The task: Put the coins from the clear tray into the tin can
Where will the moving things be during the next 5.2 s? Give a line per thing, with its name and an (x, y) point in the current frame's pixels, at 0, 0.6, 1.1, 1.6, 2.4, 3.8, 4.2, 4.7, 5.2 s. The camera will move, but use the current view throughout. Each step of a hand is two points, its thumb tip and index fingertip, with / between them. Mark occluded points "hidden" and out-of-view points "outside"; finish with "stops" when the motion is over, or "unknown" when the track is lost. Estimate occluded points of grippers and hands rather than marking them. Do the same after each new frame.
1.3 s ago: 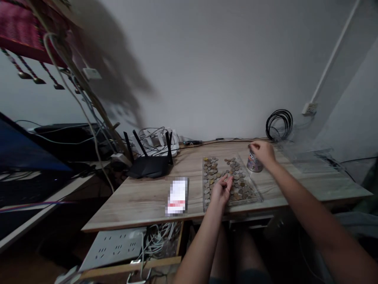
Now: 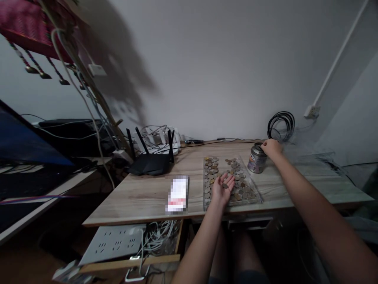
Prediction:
handful of silver coins: hidden hidden hidden hidden hidden hidden hidden (224, 191) (198, 205)
left hand: (220, 176)/(228, 172) (216, 175)/(225, 171) (219, 174)/(226, 171) (228, 177)/(229, 171) (227, 186)/(228, 185) (233, 184)/(235, 186) (230, 184)/(231, 185) (220, 184)/(223, 183) (198, 194)/(197, 193)
right hand: (264, 145)/(264, 146) (233, 176)/(229, 172) (264, 142)/(263, 141) (262, 146)/(263, 145) (240, 184)/(239, 182) (247, 199)/(239, 195) (244, 200)/(240, 200) (226, 182)/(226, 181) (231, 203)/(229, 198)

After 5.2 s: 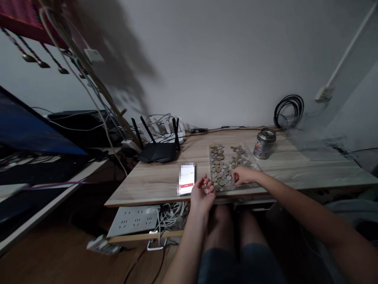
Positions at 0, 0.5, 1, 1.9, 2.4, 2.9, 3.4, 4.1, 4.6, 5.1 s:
handful of silver coins: (206, 188) (232, 208) (233, 214) (227, 210) (228, 211) (230, 212) (231, 213) (234, 213) (231, 213) (229, 212)
left hand: (205, 178)/(205, 177) (229, 195)/(233, 192) (234, 201)/(234, 204) (226, 197)/(228, 198) (227, 200)/(228, 204) (230, 201)/(231, 203) (232, 202)/(233, 205) (234, 202)/(235, 204) (231, 202)/(232, 204) (229, 202)/(230, 204)
right hand: (237, 187)/(235, 182) (234, 185)/(235, 183) (222, 186)/(218, 176) (223, 184)/(224, 184) (221, 175)/(219, 174) unknown

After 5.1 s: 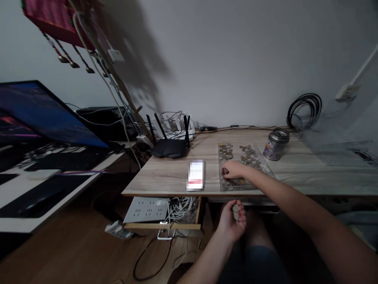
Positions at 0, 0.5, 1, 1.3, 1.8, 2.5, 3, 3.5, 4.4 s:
handful of silver coins: (236, 211) (237, 213) (237, 211) (235, 211) (234, 206) (243, 170) (245, 171) (245, 169) (246, 172)
silver coin: hidden hidden hidden hidden hidden (255, 150) (278, 130) hidden hidden
left hand: (237, 201)/(238, 203) (238, 202)/(239, 204) (238, 202)/(238, 203) (236, 202)/(236, 203) (232, 195)/(236, 192) (244, 164)/(245, 159) (246, 162)/(249, 162) (245, 159)/(249, 164) (250, 165)/(252, 163)
right hand: (225, 177)/(224, 174) (227, 179)/(225, 174) (228, 175)/(225, 171) (226, 176)/(224, 173) (227, 170)/(228, 170) (258, 148)/(258, 153) (277, 131)/(279, 132) (252, 156)/(251, 158) (250, 164)/(247, 164)

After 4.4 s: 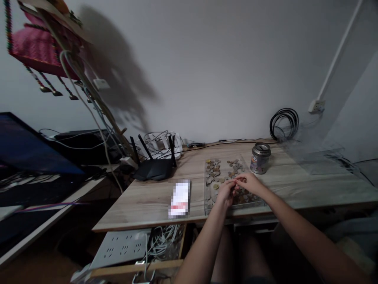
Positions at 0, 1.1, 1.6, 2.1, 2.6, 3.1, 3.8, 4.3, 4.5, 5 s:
silver coin: hidden hidden (244, 161) (261, 144) hidden hidden hidden hidden hidden hidden
silver coin: hidden hidden hidden hidden hidden hidden (234, 177) (262, 142) (261, 145) hidden
left hand: (237, 183)/(238, 181) (234, 182)/(234, 178) (231, 179)/(233, 178) (233, 181)/(231, 177) (231, 181)/(232, 178) (233, 183)/(232, 178) (234, 176)/(238, 183) (234, 183)/(234, 180) (235, 180)/(234, 181) (233, 176)/(238, 183)
right hand: (236, 181)/(234, 181) (250, 157)/(248, 156) (247, 159)/(246, 161) (262, 146)/(263, 146) (235, 179)/(234, 179) (264, 146)/(264, 144) (240, 165)/(239, 168) (263, 143)/(263, 143) (262, 146)/(262, 146) (233, 177)/(233, 182)

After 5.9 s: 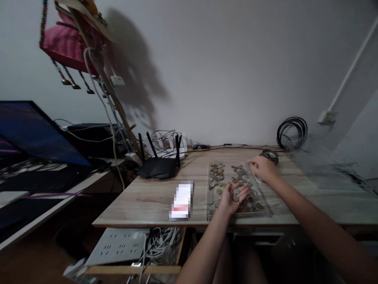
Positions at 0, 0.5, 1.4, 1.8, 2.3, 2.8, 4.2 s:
left hand: (231, 183)/(240, 183) (232, 183)/(242, 183) (228, 182)/(236, 183) (227, 182)/(236, 181) (226, 181)/(236, 180) (223, 182)/(233, 179) (218, 197)/(220, 196)
right hand: (251, 163)/(248, 164) (252, 162)/(250, 163) (234, 193)/(231, 191) (266, 152)/(266, 153) (264, 151)/(266, 151) (238, 193)/(233, 193) (275, 151)/(275, 153)

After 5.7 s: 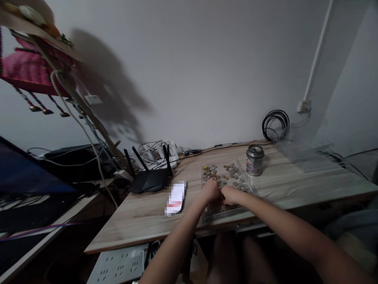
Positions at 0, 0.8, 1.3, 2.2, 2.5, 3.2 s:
left hand: (219, 191)/(220, 188) (222, 209)/(223, 207) (212, 187)/(212, 190) (211, 188)/(211, 188) (210, 187)/(210, 190) (213, 163)/(213, 162)
right hand: (226, 204)/(225, 203) (238, 207)/(234, 206) (229, 199)/(227, 196) (226, 186)/(227, 183) (240, 206)/(240, 202) (240, 209)/(238, 210)

